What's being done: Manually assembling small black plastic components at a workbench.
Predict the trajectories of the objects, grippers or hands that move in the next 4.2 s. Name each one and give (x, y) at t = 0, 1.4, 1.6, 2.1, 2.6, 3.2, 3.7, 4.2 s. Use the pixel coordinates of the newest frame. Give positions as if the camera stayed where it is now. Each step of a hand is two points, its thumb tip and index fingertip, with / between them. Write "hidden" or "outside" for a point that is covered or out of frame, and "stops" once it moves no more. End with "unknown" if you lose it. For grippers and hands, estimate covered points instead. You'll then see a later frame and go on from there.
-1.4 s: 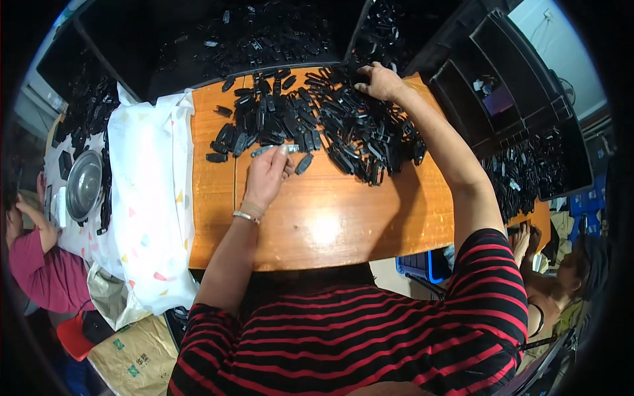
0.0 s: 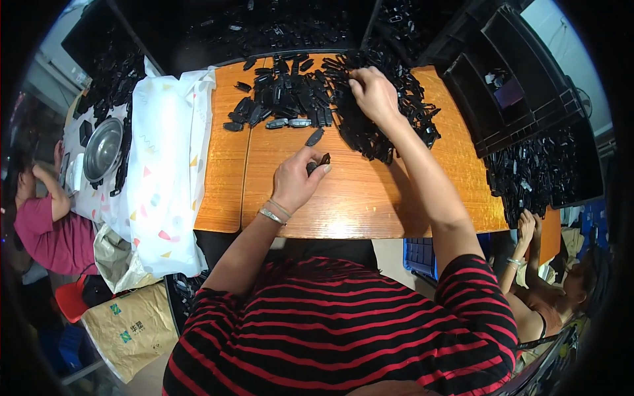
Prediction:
heap of black plastic shells: (289, 96) (293, 123) (298, 139) (286, 131) stops
black oval plastic shell: (319, 163) (257, 127) (256, 146) (275, 174) hidden hidden hidden hidden
black oval plastic shell: hidden hidden hidden (253, 157) (259, 157) (256, 171) (260, 178) (273, 189)
black slotted plastic clip: hidden hidden hidden hidden (301, 189) (288, 171) (290, 169) hidden
left hand: (325, 166)/(317, 159) (263, 126)/(253, 120) (263, 144)/(254, 136) (288, 174)/(285, 163) (256, 162)/(256, 152) (264, 170)/(265, 159) (275, 175)/(276, 161) (266, 176)/(276, 174)
right hand: (351, 82)/(353, 75) (286, 92)/(288, 77) (293, 103)/(295, 86) (289, 170)/(288, 158) (299, 192)/(302, 187) (290, 177)/(289, 167) (288, 174)/(286, 160) (275, 196)/(283, 167)

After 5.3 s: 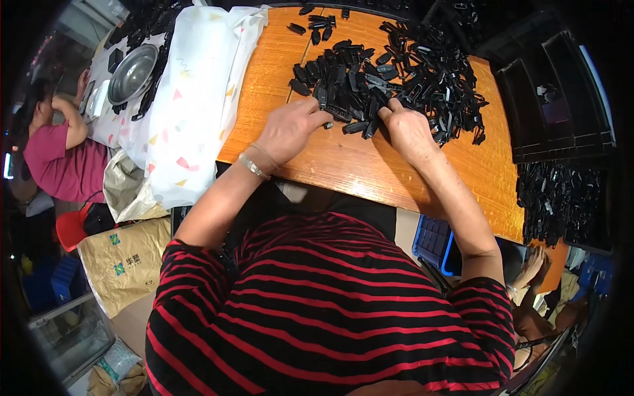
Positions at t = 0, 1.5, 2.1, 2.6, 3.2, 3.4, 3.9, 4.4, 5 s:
black oval plastic shell: (326, 123) (333, 126) (339, 127) (335, 153) (318, 132) hidden hidden hidden hidden
black slotted plastic clip: (383, 109) (348, 129) (350, 135) hidden hidden hidden hidden hidden hidden
black oval plastic shell: hidden hidden hidden (338, 113) (338, 113) (338, 113) (329, 116) (340, 135) (340, 145)
black slotted plastic clip: hidden hidden hidden hidden hidden (397, 130) (390, 139) (376, 145) (373, 151)
left hand: (317, 122)/(324, 116) (339, 132)/(346, 124) (340, 135)/(346, 120) (332, 135)/(342, 148) (319, 112)/(328, 127) (333, 103)/(327, 101) (341, 111)/(326, 104) (343, 129)/(325, 122) (340, 149)/(339, 135)
right hand: (395, 122)/(385, 111) (348, 141)/(354, 127) (346, 142)/(352, 128) (323, 162)/(337, 131) (382, 144)/(390, 127) (399, 138)/(405, 127) (376, 142)/(391, 143) (369, 149)/(374, 136) (373, 156)/(379, 149)

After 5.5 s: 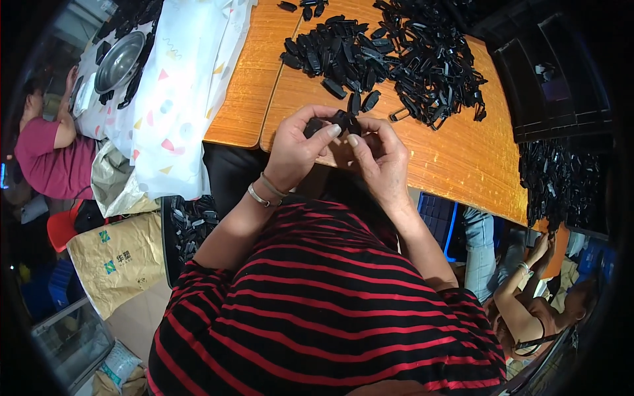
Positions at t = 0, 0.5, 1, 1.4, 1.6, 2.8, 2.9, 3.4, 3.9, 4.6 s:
black oval plastic shell: (319, 126) (323, 138) (340, 162) (288, 179) hidden hidden hidden hidden hidden hidden
black slotted plastic clip: (350, 125) (352, 138) hidden hidden hidden hidden hidden hidden hidden hidden
black oval plastic shell: (334, 88) (334, 88) (334, 88) (334, 88) (334, 88) (325, 93) (328, 93) (346, 107) (351, 117) (350, 148)
black slotted plastic clip: (399, 115) (399, 115) (399, 115) (399, 115) (396, 117) (377, 126) (375, 125) (366, 113) (363, 124) hidden
left hand: (336, 129)/(338, 117) (338, 142)/(343, 126) (336, 146)/(345, 149) (279, 157)/(281, 173) (221, 183)/(219, 174) (319, 96)/(318, 87) (322, 97)/(321, 87) (349, 116)/(353, 101) (350, 126)/(354, 108) (348, 127)/(351, 140)
right hand: (353, 138)/(356, 125) (351, 151)/(357, 137) (325, 169)/(341, 139) (291, 196)/(295, 171) (377, 131)/(378, 120) (386, 135)/(388, 122) (384, 133)/(388, 122) (364, 123)/(372, 110) (357, 134)/(364, 121) (335, 153)/(349, 139)

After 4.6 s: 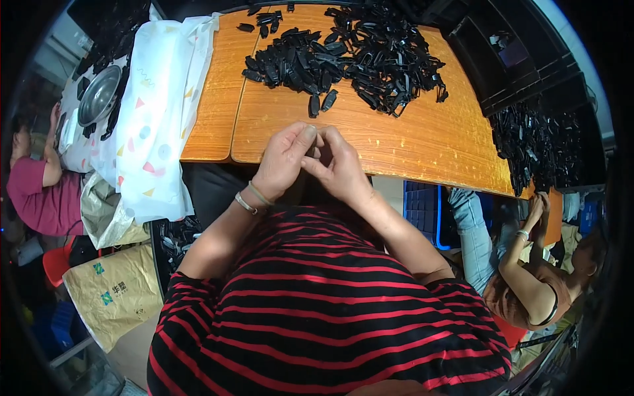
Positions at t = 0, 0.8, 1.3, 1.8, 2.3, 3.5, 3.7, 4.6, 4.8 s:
black oval plastic shell: (314, 105) (321, 107) (316, 109) (307, 109) (303, 113) (274, 155) hidden hidden hidden
black slotted plastic clip: hidden (352, 109) (344, 120) (328, 108) (333, 107) hidden hidden hidden hidden
black oval plastic shell: (329, 100) (329, 100) (329, 100) (329, 100) (329, 100) (329, 100) (329, 100) (338, 103) (338, 109)
left hand: (311, 127)/(317, 140) (313, 106)/(315, 99) (314, 114)/(313, 103) (319, 109)/(319, 102) (316, 115)/(316, 103) (275, 127)/(284, 144) (197, 191)/(192, 195) (336, 105)/(326, 102) (334, 115)/(328, 107)
right hand: (305, 156)/(316, 140) (359, 110)/(362, 107) (353, 124)/(354, 116) (329, 115)/(330, 95) (338, 117)/(340, 100) (267, 168)/(276, 132) (327, 131)/(333, 115) (376, 107)/(378, 98) (377, 110)/(378, 97)

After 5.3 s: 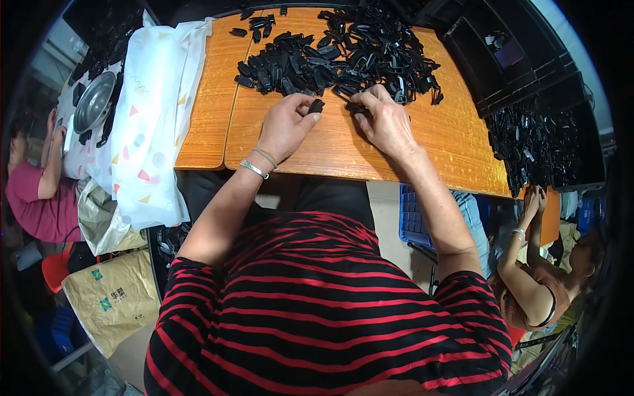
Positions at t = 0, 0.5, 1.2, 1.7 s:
black slotted plastic clip: (357, 108) (361, 94) (336, 117) (339, 119)
left hand: (316, 116)/(313, 103) (319, 117)/(316, 107) (319, 116)/(315, 105) (328, 117)/(332, 112)
right hand: (360, 111)/(358, 100) (359, 98)/(356, 86) (348, 119)/(346, 107) (339, 121)/(341, 115)

